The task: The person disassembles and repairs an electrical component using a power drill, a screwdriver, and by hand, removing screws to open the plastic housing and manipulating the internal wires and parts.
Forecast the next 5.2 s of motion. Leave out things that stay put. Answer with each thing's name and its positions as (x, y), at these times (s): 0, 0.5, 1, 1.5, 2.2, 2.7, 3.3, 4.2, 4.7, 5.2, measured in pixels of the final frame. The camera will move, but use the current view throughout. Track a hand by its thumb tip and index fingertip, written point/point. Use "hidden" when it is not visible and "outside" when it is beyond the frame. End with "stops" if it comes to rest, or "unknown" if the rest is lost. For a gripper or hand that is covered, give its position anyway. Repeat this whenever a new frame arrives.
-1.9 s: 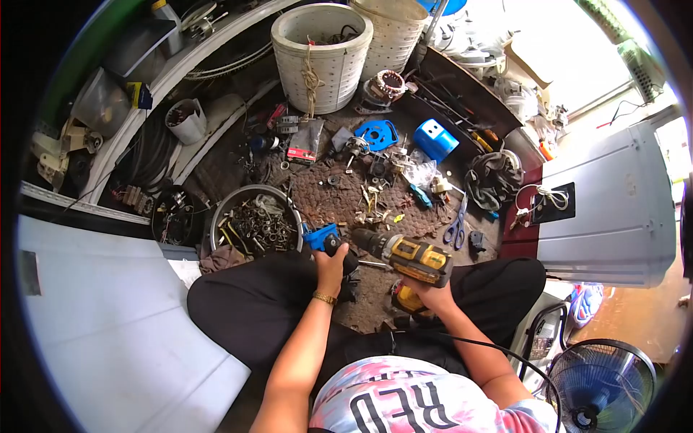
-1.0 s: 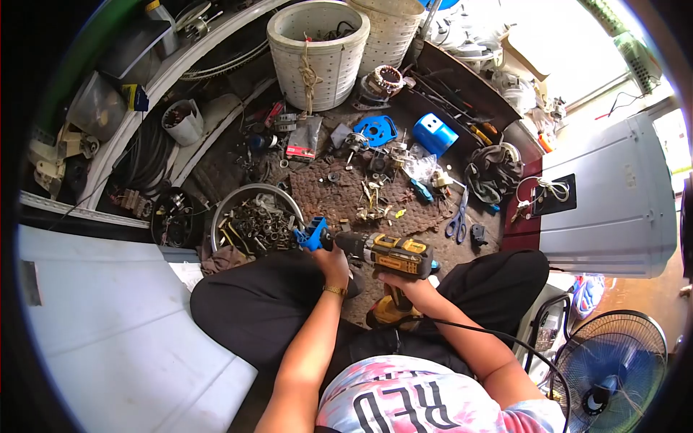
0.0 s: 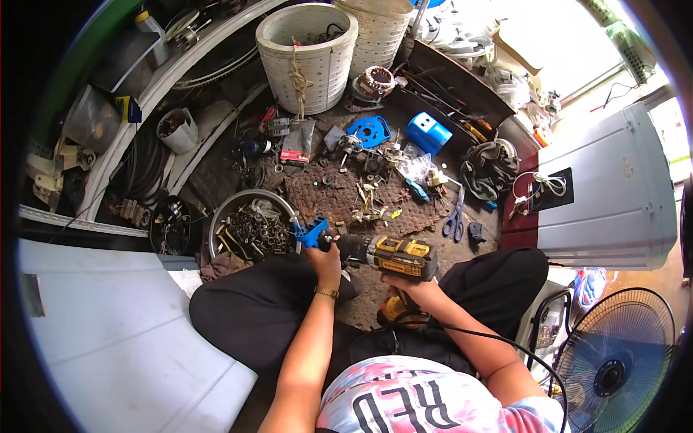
yellow and black cordless drill: (400, 258) (421, 228) (424, 239) (431, 243) (431, 243) (425, 240) (421, 236) (420, 255) (429, 247) (436, 243)
blue plastic fan neck housing: (312, 234) (324, 229) (338, 235) (355, 247) (351, 239) (334, 228) (324, 232) (320, 229) stops
black plastic joint with cord: (346, 277) (349, 255) (363, 262) (367, 280) (363, 276) (352, 264) (344, 265) (344, 261) stops
left hand: (333, 237)/(320, 229) (344, 239)/(338, 232) (363, 247)/(352, 238) (375, 265)/(365, 249) (366, 261)/(356, 236) (344, 246)/(343, 236) (330, 238)/(336, 240) (333, 238)/(320, 224) (339, 238)/(315, 220) (340, 233)/(332, 225)
right hand: (384, 280)/(385, 261) (420, 243)/(426, 212) (425, 237)/(422, 223) (368, 261)/(375, 254) (369, 253)/(374, 247) (424, 254)/(428, 229) (426, 250)/(430, 217) (405, 277)/(407, 259) (417, 266)/(412, 261) (420, 268)/(418, 261)

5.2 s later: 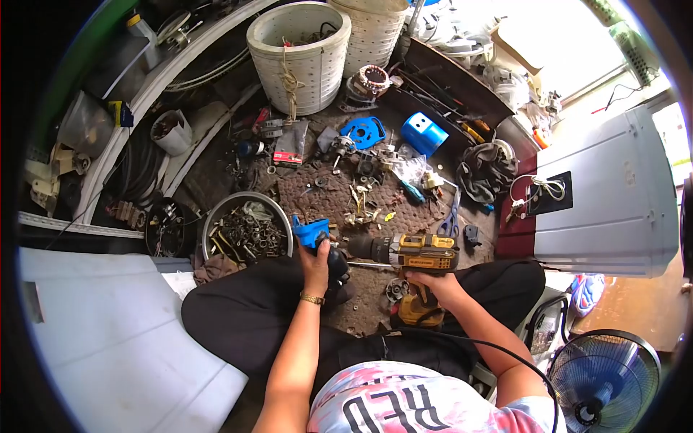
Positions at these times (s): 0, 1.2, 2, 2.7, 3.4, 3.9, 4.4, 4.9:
yellow and black cordless drill: (421, 254) (428, 230) (429, 244) stops
blue plastic fan neck housing: (311, 232) (312, 198) (310, 228) (347, 238) (398, 244) (460, 217) (470, 192) (393, 204)
black plastic joint with cord: (336, 265) (329, 223) (333, 256) (346, 263) (379, 266) (381, 291) (365, 287) (327, 238)
small metal torsion spring: hidden hidden hidden hidden hidden (450, 237) (463, 212) (387, 220)
left hand: (327, 240)/(320, 231) (320, 210)/(318, 201) (336, 245)/(318, 223) (356, 257)/(339, 232) (386, 272)/(382, 252) (395, 293)/(392, 275) (379, 295)/(373, 276) (332, 244)/(328, 229)
right hand: (408, 276)/(406, 269) (420, 245)/(409, 231) (357, 310)/(359, 311) (345, 254)/(353, 230) (394, 259)/(402, 243) (462, 217)/(456, 218) (476, 189)/(468, 184) (391, 208)/(398, 200)

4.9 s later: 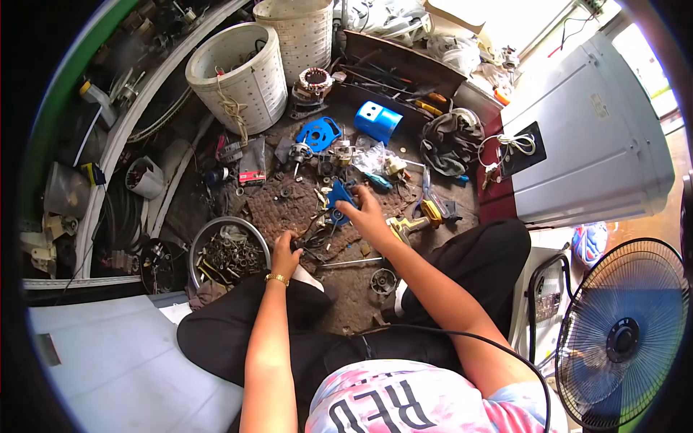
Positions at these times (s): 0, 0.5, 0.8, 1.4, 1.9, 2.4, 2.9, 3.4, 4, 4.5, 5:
blue plastic fan neck housing: (340, 198) (357, 175) (434, 109) (363, 212) (345, 228) (344, 231) (338, 215) (357, 217) stops
black plastic joint with cord: (296, 245) (296, 253) (287, 254) (290, 255) (289, 261) stops
small metal torsion spring: (338, 215) (353, 191) (423, 123) (357, 226) (341, 241) (337, 245) (329, 228) (331, 225) (363, 207) (448, 164) (448, 174)
left hand: (302, 250)/(294, 236) (297, 253)/(297, 248) (279, 255)/(280, 250) (287, 272)/(293, 259) (336, 253)/(337, 264) (337, 247)/(335, 264) (324, 229)/(332, 235) (328, 232)/(338, 238) (314, 256)/(303, 234) (333, 263)/(331, 257) (315, 229)/(313, 224)
right hand: (337, 203)/(346, 193) (350, 173)/(359, 170) (434, 104)/(434, 105) (368, 213)/(365, 211) (346, 232)/(344, 228) (340, 241)/(345, 232) (333, 220)/(337, 211) (352, 225)/(363, 229) (364, 206)/(363, 210) (451, 166)/(453, 165) (452, 178)/(453, 177)

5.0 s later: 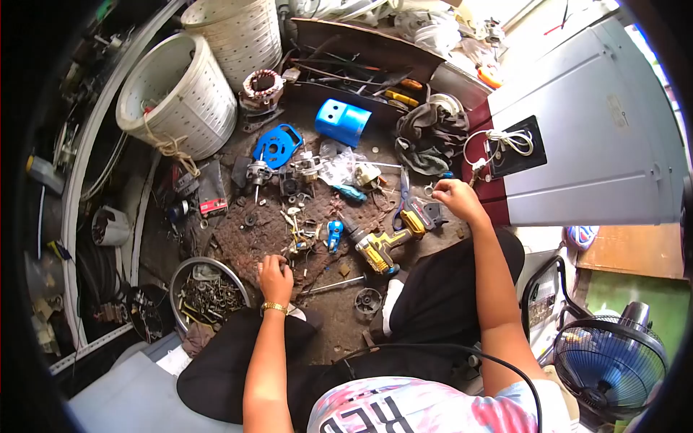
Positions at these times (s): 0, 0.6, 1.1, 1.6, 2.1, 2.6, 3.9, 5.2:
black plastic fan neck housing: (434, 214) (434, 214) (426, 210) (338, 267) (271, 318) (274, 320) (271, 319) (313, 305)
small metal torsion spring: (430, 189) (429, 199) (409, 223) (372, 264) (306, 332) (297, 335) (293, 327) hidden
left hand: (286, 267)/(282, 262) (386, 249)/(391, 234) (342, 286)/(342, 275) (297, 270)/(347, 274) (264, 323)/(261, 302) (281, 337)/(250, 311) (278, 327)/(244, 310) (317, 323)/(297, 290)
right hand: (434, 194)/(436, 191) (433, 202)/(434, 199) (427, 216)/(427, 212) (359, 278)/(355, 275) (320, 329)/(316, 322) (309, 339)/(312, 328) (303, 327)/(285, 306) (318, 321)/(309, 288)

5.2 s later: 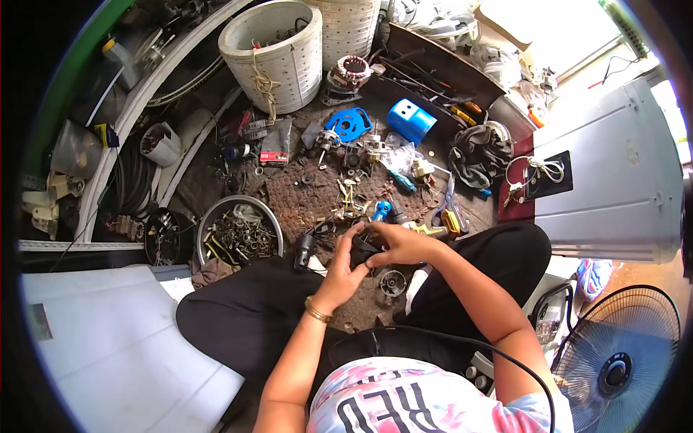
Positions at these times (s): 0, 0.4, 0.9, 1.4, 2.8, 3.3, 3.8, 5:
black plastic joint with cord: (303, 251) (303, 246) (322, 248) (341, 262) (398, 315) (389, 306) (391, 315) (408, 323)
black plastic fan neck housing: (366, 247) (386, 200) (355, 231) (372, 240) (379, 226) (457, 296) (453, 316) (462, 317)
small metal torsion spring: hidden (382, 217) (357, 247) (372, 262) (369, 251) hidden hidden hidden
left hand: (365, 264)/(360, 225) (313, 261)/(295, 249) (336, 251)/(331, 240) (346, 278)/(339, 247) (404, 331)/(398, 288) (387, 319)/(377, 280) (397, 321)/(385, 284) (403, 340)/(403, 306)
right hand: (368, 261)/(367, 232) (384, 202)/(380, 200) (357, 226)/(352, 236) (374, 239)/(363, 246) (379, 224)/(373, 224) (435, 316)/(445, 283) (422, 335)/(442, 304) (442, 346)/(451, 302)

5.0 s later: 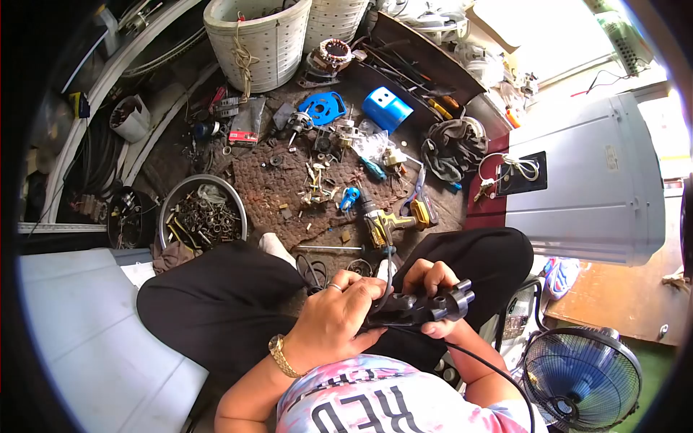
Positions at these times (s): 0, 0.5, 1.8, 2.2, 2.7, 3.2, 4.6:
black plastic joint with cord: (384, 311) (388, 309) (378, 316) (369, 343) (366, 339) (366, 343) (372, 334)
black plastic fan neck housing: (444, 304) (444, 294) (413, 283) (401, 288) (395, 283) (391, 284) (405, 303)
left hand: (378, 330)/(380, 292) (386, 330)/(387, 288) (388, 338)/(375, 297) (343, 281)/(355, 269) (222, 143)/(239, 135) (171, 114)/(184, 94) (366, 315)/(362, 315)
right hand: (424, 336)/(430, 290) (424, 323)/(429, 283) (415, 292)/(398, 280) (385, 304)/(383, 284) (377, 299)/(377, 279) (374, 307)/(372, 287) (384, 315)/(396, 300)

